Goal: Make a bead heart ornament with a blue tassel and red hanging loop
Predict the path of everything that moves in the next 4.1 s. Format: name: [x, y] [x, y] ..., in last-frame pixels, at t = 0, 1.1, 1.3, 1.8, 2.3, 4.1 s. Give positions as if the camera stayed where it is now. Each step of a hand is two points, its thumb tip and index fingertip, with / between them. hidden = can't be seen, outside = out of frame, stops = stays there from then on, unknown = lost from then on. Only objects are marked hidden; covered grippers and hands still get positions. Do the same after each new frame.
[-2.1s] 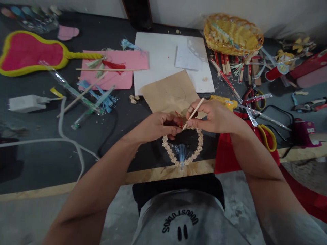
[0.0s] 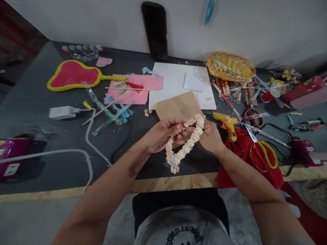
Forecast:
bead heart ornament with blue tassel: [185, 142] [186, 140] [186, 140] [188, 140] [187, 144] [222, 197]
short wooden stick: hidden [212, 118] [213, 117] [225, 116] [231, 126] hidden
red string loop: [182, 124] [178, 120] [178, 119] [183, 117] [185, 118] [225, 159]
left hand: [188, 127]/[184, 127] [185, 128]/[180, 127] [183, 129]/[182, 126] [169, 110]/[168, 112] [181, 127]/[174, 129] unknown
right hand: [186, 129]/[185, 129] [196, 124]/[197, 130] [197, 123]/[197, 129] [203, 121]/[201, 126] [205, 125]/[199, 130] unknown

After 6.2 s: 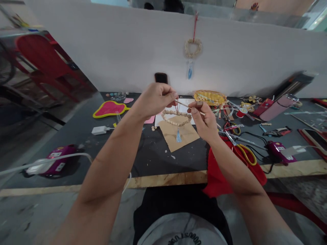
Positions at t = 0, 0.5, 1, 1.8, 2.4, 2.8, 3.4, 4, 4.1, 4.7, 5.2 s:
bead heart ornament with blue tassel: [174, 120] [173, 119] [178, 119] [150, 111] [142, 110] [151, 112] [164, 115] [167, 121] [167, 120] [167, 127] [168, 130]
short wooden stick: [190, 108] [204, 124] [185, 141] [190, 135] stops
long wooden stick: hidden hidden hidden hidden hidden [183, 85] [180, 111] [177, 106] [178, 105] [179, 102] [180, 113]
red string loop: [174, 105] [175, 105] [175, 106] [154, 104] [143, 107] [153, 104] [164, 106] [168, 109] [168, 106] [174, 105] [173, 115]
right hand: [193, 109]/[189, 108] [205, 123]/[203, 124] [191, 140]/[191, 144] unknown

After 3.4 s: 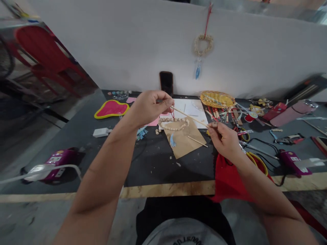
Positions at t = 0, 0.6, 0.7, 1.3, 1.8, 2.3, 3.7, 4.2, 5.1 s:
bead heart ornament with blue tassel: [174, 125] [176, 130] [176, 130] [175, 135] [174, 135] [174, 137] [182, 140] stops
long wooden stick: [190, 117] [187, 112] [188, 111] [188, 107] [188, 118] [188, 119] [189, 114] [186, 121] [191, 116]
red string loop: [172, 112] [177, 114] [177, 112] [182, 110] [181, 120] [180, 121] [181, 117] [174, 121] [179, 120]
left hand: [175, 102]/[175, 106] [179, 104]/[175, 100] [175, 100]/[171, 96] [161, 120]/[158, 116] [166, 136]/[163, 137] [166, 133]/[165, 132] [178, 123]/[176, 125] [167, 116]/[166, 120] [178, 118]/[175, 122]
right hand: [209, 129]/[207, 131] [209, 126]/[206, 127] [209, 125]/[207, 126] [208, 121]/[206, 121] [204, 127]/[203, 127] [203, 128]/[202, 128] [204, 119]/[203, 120] [201, 126]/[199, 127] [182, 125]/[183, 118]

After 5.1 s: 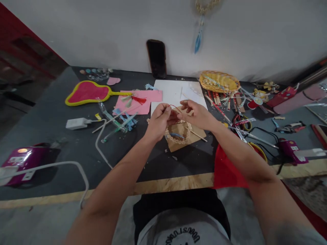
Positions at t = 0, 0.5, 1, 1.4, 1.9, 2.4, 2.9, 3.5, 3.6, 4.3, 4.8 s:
red string loop: [175, 109] [177, 113] [180, 112] [181, 113] [206, 101] [192, 107] [192, 110] [151, 108] [152, 106] hidden hidden
yellow hot glue gun: [224, 130] [224, 130] [224, 130] [224, 130] [224, 130] [224, 130] [224, 130] [220, 129] [221, 129] [233, 112] [232, 112]
left hand: [173, 106]/[170, 110] [183, 123]/[181, 122] [176, 118]/[174, 121] [173, 119]/[170, 122] [170, 116]/[168, 116] [199, 124]/[198, 123] [190, 127]/[190, 131] [151, 115]/[151, 110] [154, 116]/[153, 112] [160, 118]/[160, 119] [160, 118]/[160, 121]
right hand: [179, 115]/[179, 106] [181, 113]/[184, 115] [188, 107]/[190, 112] [193, 110]/[195, 113] [218, 91]/[219, 100] [198, 104]/[197, 110] [202, 102]/[205, 106] [220, 135]/[230, 139] [220, 135]/[228, 140] [235, 118]/[239, 120] [239, 116]/[238, 119]

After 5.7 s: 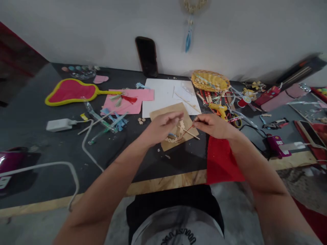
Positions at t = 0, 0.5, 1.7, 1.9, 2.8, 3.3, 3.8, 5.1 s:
red string loop: [187, 129] [176, 126] [173, 122] [170, 119] [172, 124] [170, 125] [175, 122] hidden
left hand: [180, 119]/[183, 116] [171, 130]/[171, 131] [170, 125]/[170, 129] [172, 121]/[169, 124] [174, 121]/[172, 122] [171, 117]/[166, 120] [177, 121]/[174, 123] [201, 93]/[198, 91]
right hand: [194, 124]/[195, 128] [182, 123]/[180, 126] [199, 105]/[198, 108] [199, 105]/[193, 104] [175, 123]/[174, 125] [189, 112]/[185, 112] [175, 121]/[177, 126] unknown

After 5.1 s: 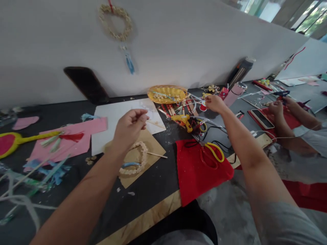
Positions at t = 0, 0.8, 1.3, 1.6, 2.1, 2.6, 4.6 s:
spool of red string: [203, 107] [204, 108] [209, 103] [209, 95] [222, 86] [206, 110] [207, 109]
scissors with red and yellow handles: [209, 151] [209, 151] [209, 151] [209, 151] [209, 151] [209, 151] [209, 122]
left hand: [148, 116]/[147, 113] [179, 113]/[178, 110] [180, 107]/[182, 98] [208, 103]/[212, 94] [184, 92]/[181, 96] [170, 95]/[167, 96] [172, 103]/[168, 104]

